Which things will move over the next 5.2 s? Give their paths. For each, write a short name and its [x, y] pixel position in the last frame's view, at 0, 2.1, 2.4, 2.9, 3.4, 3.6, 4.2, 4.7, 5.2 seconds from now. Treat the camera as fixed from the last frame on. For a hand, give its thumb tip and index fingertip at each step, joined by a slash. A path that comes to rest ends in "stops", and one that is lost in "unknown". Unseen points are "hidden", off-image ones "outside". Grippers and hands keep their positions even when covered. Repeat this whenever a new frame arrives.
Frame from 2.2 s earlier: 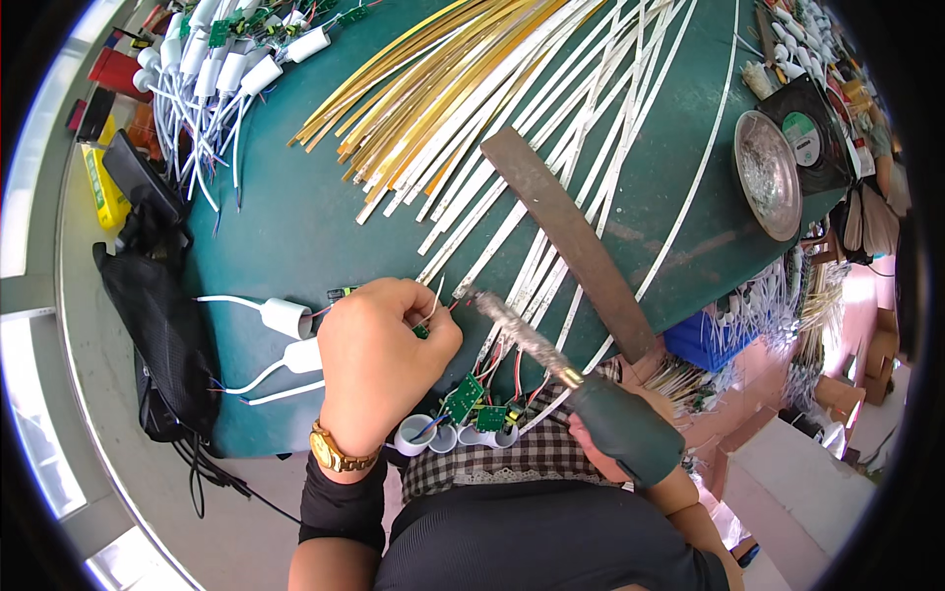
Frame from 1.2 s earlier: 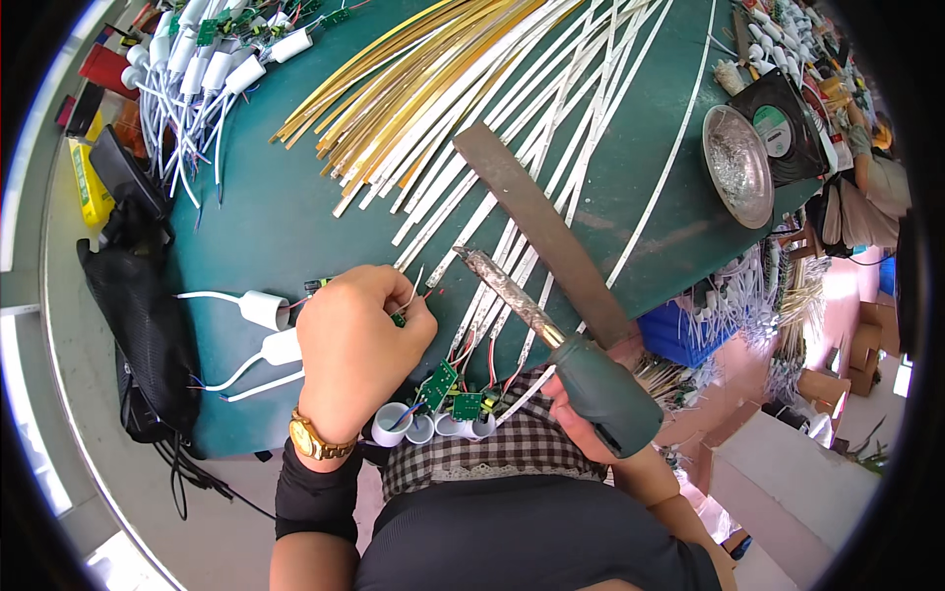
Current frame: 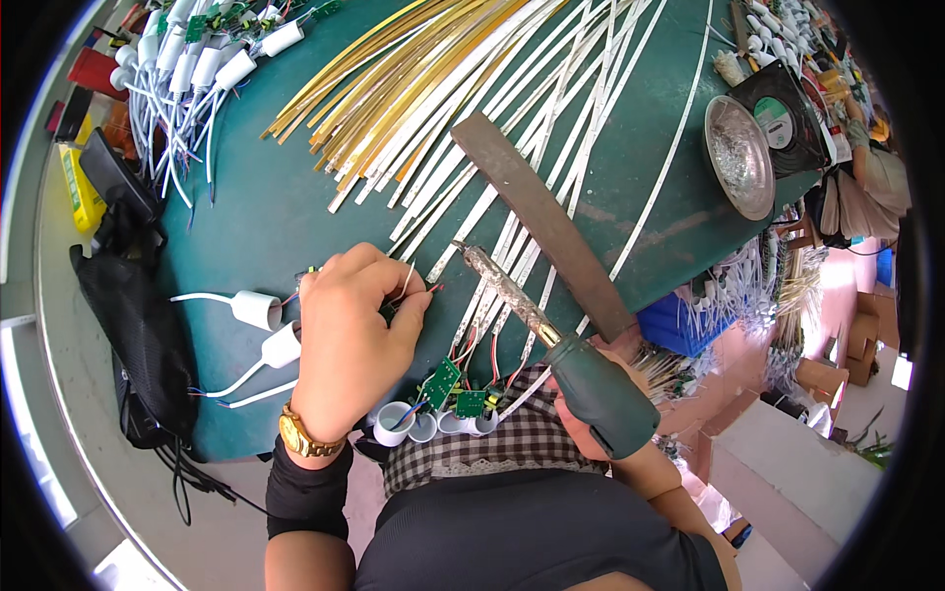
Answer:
green soldering gun: [577, 368] [572, 397] [566, 392] [585, 387] [599, 378] [604, 371] [618, 362] [624, 361] [617, 365]
white socket with cord and circuit board: [282, 347] [330, 369] [331, 370] [330, 370] [330, 368] [330, 369] [331, 365] [328, 367] [280, 347]
left hand: [413, 299]/[406, 294] [392, 293]/[386, 294] [392, 291]/[387, 288] [392, 291]/[389, 293] [392, 291]/[387, 291] [391, 293]/[386, 290] [391, 293]/[385, 286] [394, 301]/[388, 290] [406, 283]/[401, 279]
right hand: [551, 408]/[558, 363] [557, 421]/[547, 395] [541, 435]/[546, 394] [552, 418]/[551, 381] [558, 420]/[555, 372] [558, 422]/[556, 378] [583, 407]/[569, 371] [593, 404]/[578, 372] [579, 411]/[569, 380]

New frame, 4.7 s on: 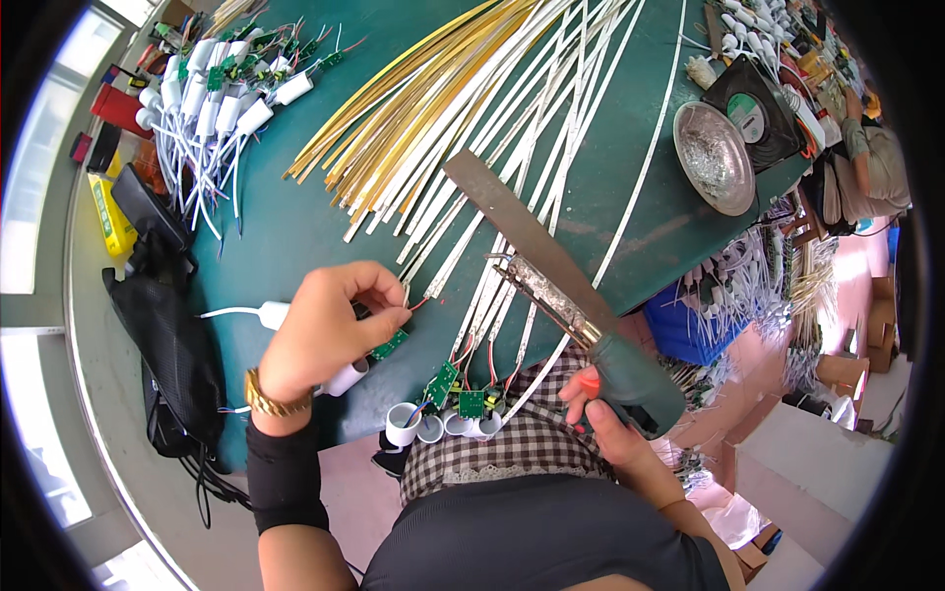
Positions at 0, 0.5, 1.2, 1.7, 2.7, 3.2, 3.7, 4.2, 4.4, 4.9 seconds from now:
green soldering gun: [617, 363] [611, 368] [560, 376] [556, 380] [628, 350] [676, 361] [687, 435] [679, 417] [671, 388] [676, 329]
white socket with cord and circuit board: [345, 377] [303, 359] stops
left hand: [403, 316]/[397, 307] [413, 301]/[409, 298] [416, 305]/[410, 299] [415, 305]/[408, 302] [419, 305]/[411, 306] [422, 301]/[415, 301] [414, 293]/[412, 283] [438, 306]/[442, 290] [443, 327]/[450, 301] [353, 42]/[347, 43]
right hand: [589, 405]/[575, 377] [576, 413]/[568, 386] [545, 421]/[548, 395] [542, 419]/[546, 395] [608, 422]/[582, 373] [641, 416]/[639, 367] [636, 472]/[651, 434] [629, 463]/[639, 427] [625, 437]/[634, 398] [637, 383]/[643, 340]

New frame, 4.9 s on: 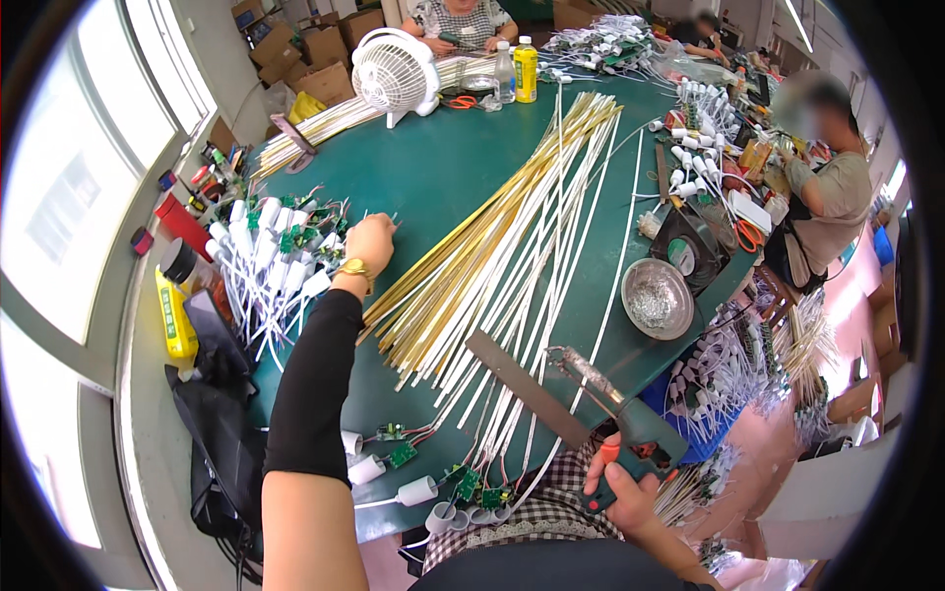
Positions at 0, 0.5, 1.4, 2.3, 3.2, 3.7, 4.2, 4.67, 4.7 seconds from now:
green soldering gun: [633, 426] [605, 432] [584, 452] [582, 470] [581, 468] [555, 425] [530, 436] [538, 430] [538, 428]
white socket with cord and circuit board: hidden hidden [424, 502] [420, 503] [413, 505] [424, 506] [432, 520] hidden hidden
left hand: [389, 226]/[384, 225] [363, 373]/[367, 381] [445, 432]/[441, 431] [451, 436]/[446, 434] [440, 434]/[440, 429] [474, 459]/[456, 406] [498, 476]/[494, 438] [503, 481]/[494, 481] [502, 482]/[494, 482]
right hand: [609, 467]/[611, 439] [582, 470]/[581, 443] [560, 500]/[555, 471] [559, 508]/[557, 494] [560, 508]/[554, 497] [524, 489]/[526, 446] [501, 486]/[501, 468] [519, 474]/[525, 451] [518, 475]/[526, 448]

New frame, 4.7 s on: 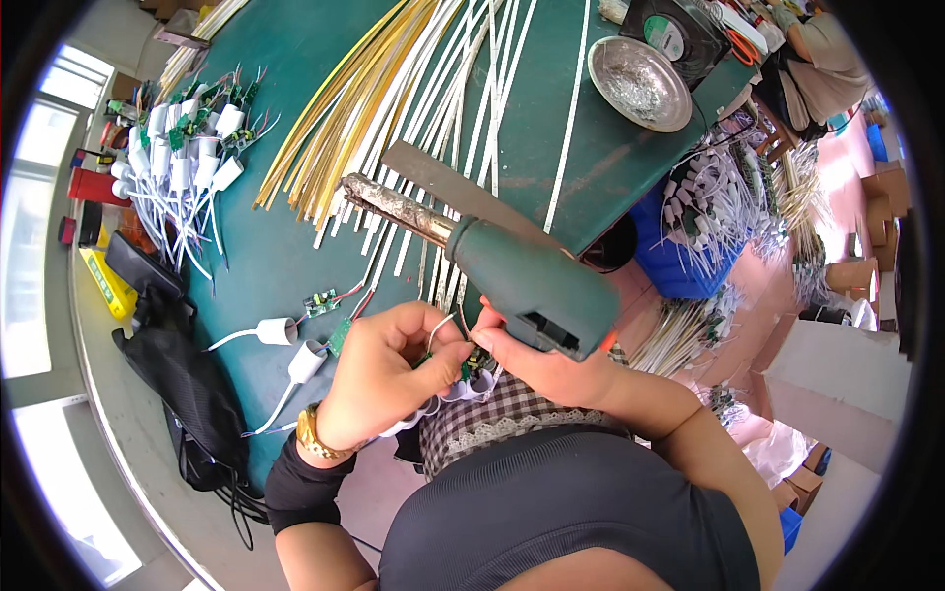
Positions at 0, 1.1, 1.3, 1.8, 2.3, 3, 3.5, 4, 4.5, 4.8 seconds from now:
green soldering gun: [499, 263] [564, 286] [566, 310] [563, 357] [586, 363] [579, 356] [595, 333] [580, 328] [557, 328] [552, 328]
left hand: [462, 349]/[453, 350] [388, 294]/[388, 298] [389, 300]/[387, 302] [390, 301]/[386, 303] [391, 301]/[387, 303] [393, 301]/[388, 305] [392, 298]/[387, 300] [393, 298]/[389, 300] [390, 289]/[385, 294] [384, 296]/[382, 296]
right hand: [484, 336]/[486, 295] [528, 347]/[524, 334] [537, 364]/[533, 355] [554, 406]/[543, 371] [562, 395]/[552, 371] [566, 379]/[551, 356] [564, 383]/[554, 357] [554, 363]/[553, 358] [547, 371]/[531, 328] [540, 369]/[535, 323]

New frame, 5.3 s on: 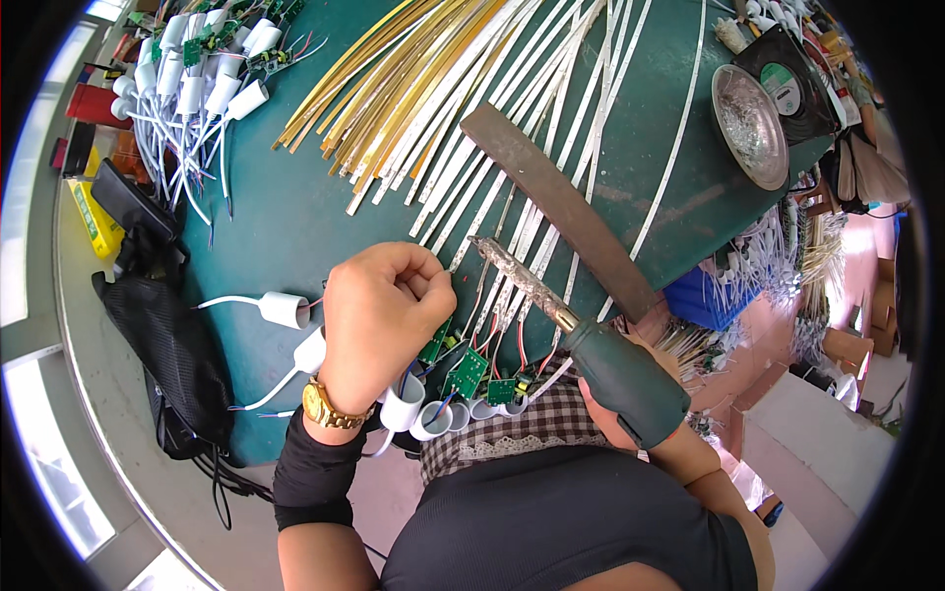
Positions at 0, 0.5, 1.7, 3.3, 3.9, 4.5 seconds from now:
green soldering gun: [601, 355] [598, 363] [659, 348] [671, 318] [687, 320] [715, 293]
white socket with cord and circuit board: [310, 352] [310, 352] [310, 352] hidden [349, 384] [373, 376]
white socket with cord and circuit board: [402, 402] [401, 403] [407, 401] [402, 401] [454, 424] [483, 433]
white socket with cord and circuit board: [283, 309] [283, 309] [283, 309] hidden [338, 343] [364, 341]
bunch of white LED strips: [464, 208] [464, 208] [464, 208] [465, 226] [489, 226] [518, 239]
left hand: [438, 284]/[433, 284] [436, 285]/[430, 286] [439, 280]/[431, 282] [391, 296]/[379, 264] [422, 323]/[457, 286] [466, 329]/[485, 272]
right hand: [578, 396]/[586, 344] [571, 408]/[577, 364] [604, 393]/[606, 378] [628, 361]/[627, 337] [638, 364]/[642, 332] [668, 329]/[677, 293]

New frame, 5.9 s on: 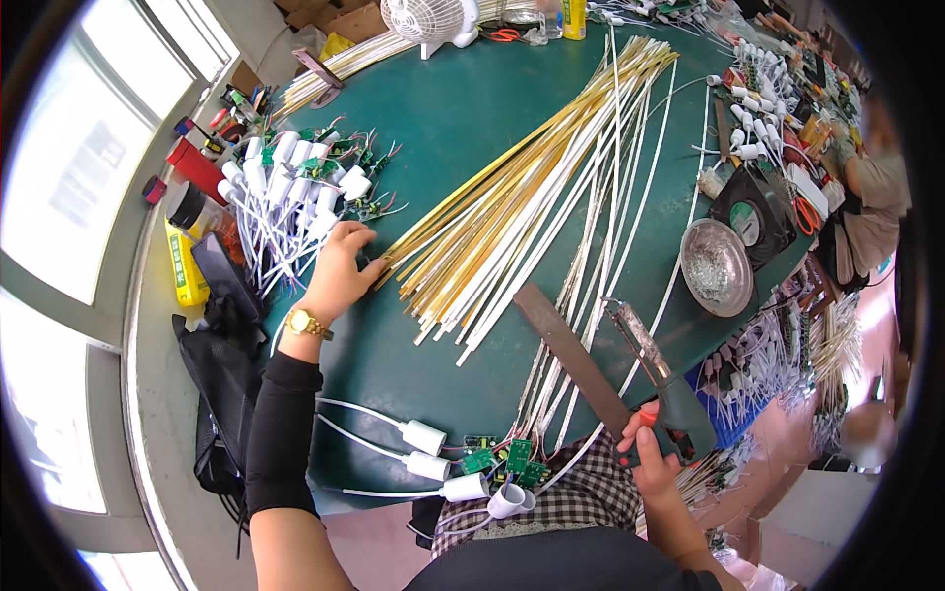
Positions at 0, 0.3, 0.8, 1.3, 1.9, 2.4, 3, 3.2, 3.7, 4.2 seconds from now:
green soldering gun: [673, 400] [671, 401] [671, 371] [573, 379] [581, 372] [583, 364] [621, 342] [564, 364] [563, 387] [600, 358]
white socket with cord and circuit board: [322, 254] [311, 279] [353, 358] [429, 471] [437, 474] [440, 478] [441, 478] [441, 478] hidden hidden
left hand: [382, 259]/[378, 236] [363, 265]/[355, 265] [464, 417]/[463, 403] [501, 449]/[490, 433] [503, 443]/[500, 419] [509, 443]/[516, 427] [511, 423]/[504, 426] [514, 423]/[506, 424] [511, 436]/[501, 433] [444, 417]/[461, 400]
right hand: [642, 430]/[646, 406] [641, 432]/[646, 405] [616, 438]/[630, 393] [517, 448]/[523, 395] [522, 432]/[529, 406] [535, 428]/[538, 390] [559, 407]/[580, 359] [529, 435]/[546, 383] [522, 438]/[534, 416] [545, 420]/[560, 380]

